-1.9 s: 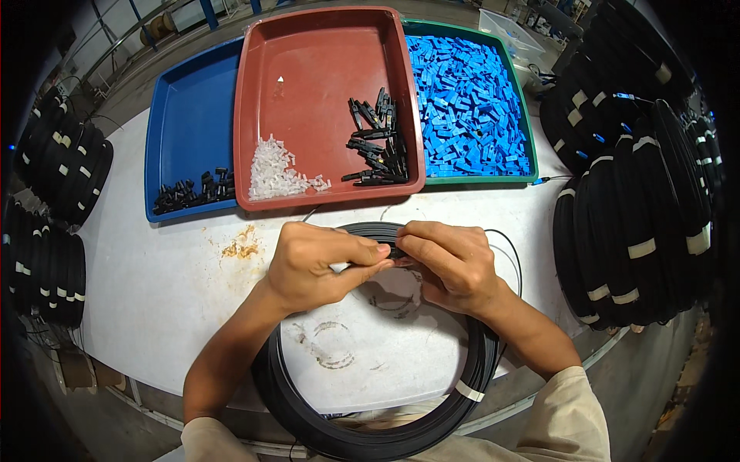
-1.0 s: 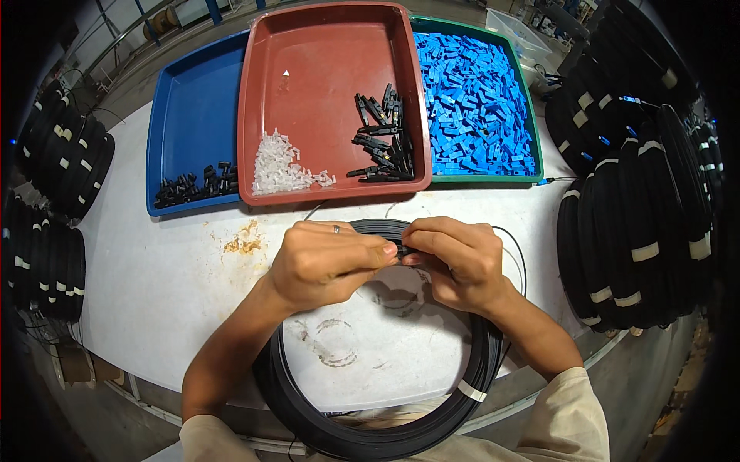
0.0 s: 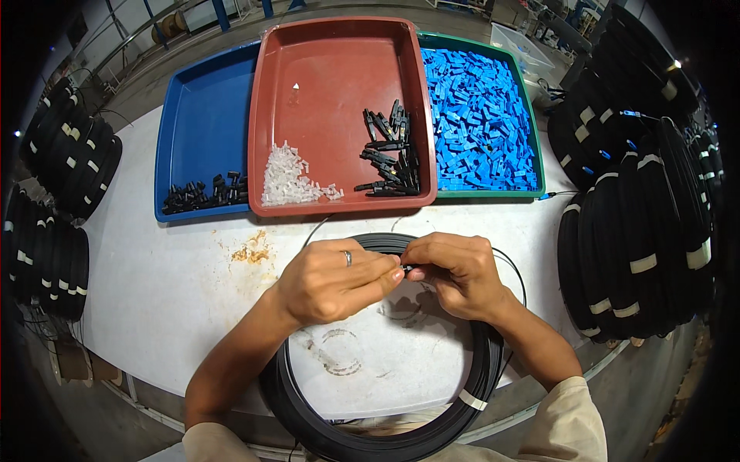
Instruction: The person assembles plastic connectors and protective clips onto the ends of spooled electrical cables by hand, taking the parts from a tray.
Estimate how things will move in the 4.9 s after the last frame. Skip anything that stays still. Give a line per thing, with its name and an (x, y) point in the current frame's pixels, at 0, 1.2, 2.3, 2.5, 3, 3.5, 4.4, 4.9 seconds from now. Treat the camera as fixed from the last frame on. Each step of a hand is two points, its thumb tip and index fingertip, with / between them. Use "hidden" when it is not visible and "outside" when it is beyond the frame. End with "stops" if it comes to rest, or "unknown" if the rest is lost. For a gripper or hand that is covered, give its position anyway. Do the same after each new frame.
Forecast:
black connector on cable end: (407, 269) (382, 262) (395, 277) (396, 276) (396, 277) (396, 278) (395, 251) (401, 246)
small clear plastic cap: hidden hidden hidden hidden hidden hidden (368, 222) (385, 247)
left hand: (386, 277)/(395, 271) (381, 269)/(383, 222) (297, 180)/(299, 173) (284, 183)/(293, 180) (301, 178)/(308, 175) (307, 179)/(307, 174) (359, 224)/(362, 212) (378, 256)/(375, 244)
right hand: (413, 271)/(407, 258) (423, 282)/(393, 258) stops

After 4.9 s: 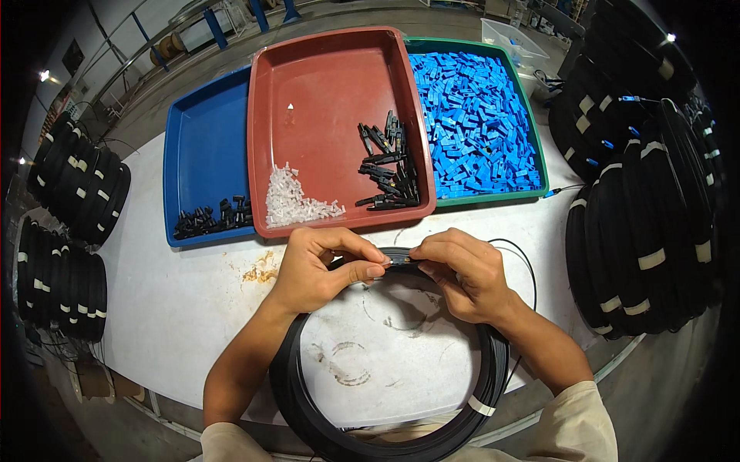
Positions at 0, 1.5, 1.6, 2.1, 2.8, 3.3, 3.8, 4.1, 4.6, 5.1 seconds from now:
black connector on cable end: (401, 261) (412, 255) (408, 257) (404, 270) (399, 280) (397, 279) (394, 283) (396, 284) (396, 283) (383, 284)
small clear plastic cap: (386, 262) (391, 262) (390, 263) (382, 278) (380, 288) (377, 287) (374, 291) (376, 292) (378, 289) hidden
left hand: (379, 272)/(376, 260) (386, 264)/(385, 253) (388, 272)/(384, 255) (390, 291)/(386, 266) (376, 294)/(391, 276) (372, 287)/(389, 280) (371, 287)/(387, 284) (374, 288)/(389, 285) (370, 286)/(387, 284) (378, 312)/(375, 274)
right hand: (422, 266)/(415, 253) (424, 254)/(427, 240) (422, 260)/(426, 246) (420, 268)/(419, 254) (418, 278)/(418, 268) (418, 275)/(414, 267) (418, 280)/(417, 272) (417, 279)/(415, 271) (417, 282)/(419, 274) (402, 290)/(398, 274)

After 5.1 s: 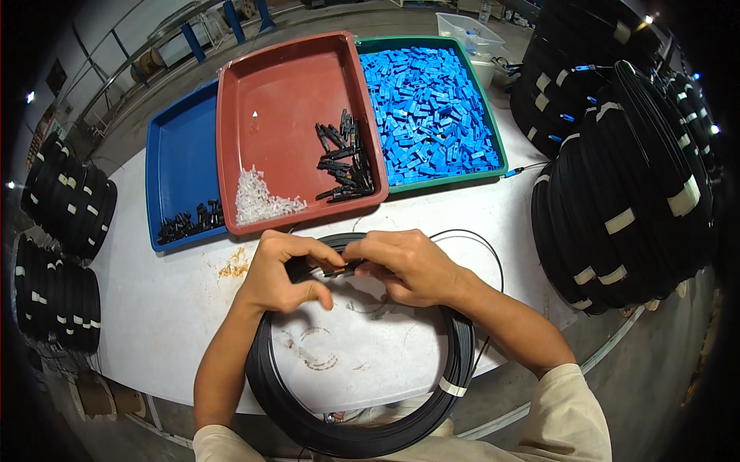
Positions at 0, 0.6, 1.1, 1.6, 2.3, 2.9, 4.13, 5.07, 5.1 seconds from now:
black connector on cable end: (341, 269) (329, 294) (327, 298) (328, 297) (331, 298) (345, 268) stops
blue plastic connector housing: hidden hidden hidden hidden hidden (310, 222) (326, 265) stops
left hand: (337, 296)/(334, 261) (393, 202)/(403, 189) (415, 132)/(432, 124) (415, 127)/(430, 126) (431, 156)/(439, 147) (321, 227)/(313, 221) (343, 271)/(342, 257) (345, 280)/(337, 244) (345, 279)/(336, 243)
right hand: (360, 273)/(354, 259) (359, 298)/(341, 285) (358, 303)/(339, 286) (359, 299)/(351, 290) (366, 302)/(351, 289) (376, 276)/(350, 259) (381, 281)/(350, 266) stops

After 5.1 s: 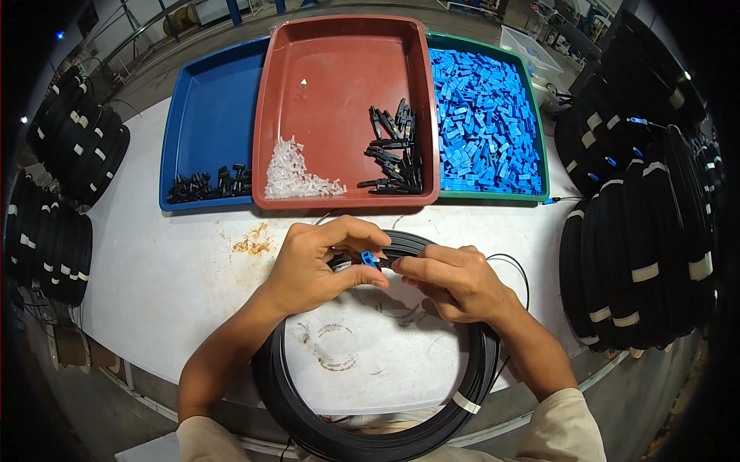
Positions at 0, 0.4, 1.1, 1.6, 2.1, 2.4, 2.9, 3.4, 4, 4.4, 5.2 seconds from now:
black connector on cable end: (387, 262) (399, 255) (395, 260) (392, 265) (402, 257) (403, 255) (397, 265) (403, 272) (405, 268) stops
small clear plastic cap: hidden (380, 250) hidden hidden hidden hidden (360, 277) (362, 282) (362, 277) stops
blue plastic connector housing: (368, 259) (364, 256) (359, 259) (365, 267) (382, 258) (378, 260) (376, 275) (381, 278) (382, 274) stops
left hand: (385, 279)/(383, 239) (374, 277)/(367, 244) (372, 276)/(343, 253) (380, 297)/(347, 263) (393, 286)/(376, 250) (383, 270)/(372, 241) (380, 278)/(378, 248) (386, 284)/(395, 253) (388, 279)/(390, 251) (387, 279)/(390, 252) (382, 278)/(380, 259)
right hand: (418, 287)/(390, 263) (419, 271)/(408, 250) (413, 268)/(415, 255) (412, 273)/(410, 257) (405, 272)/(413, 250) (407, 267)/(422, 246) (410, 265)/(417, 253) (422, 277)/(413, 261) (423, 272)/(418, 258) (425, 276)/(419, 261) (422, 269)/(418, 256)

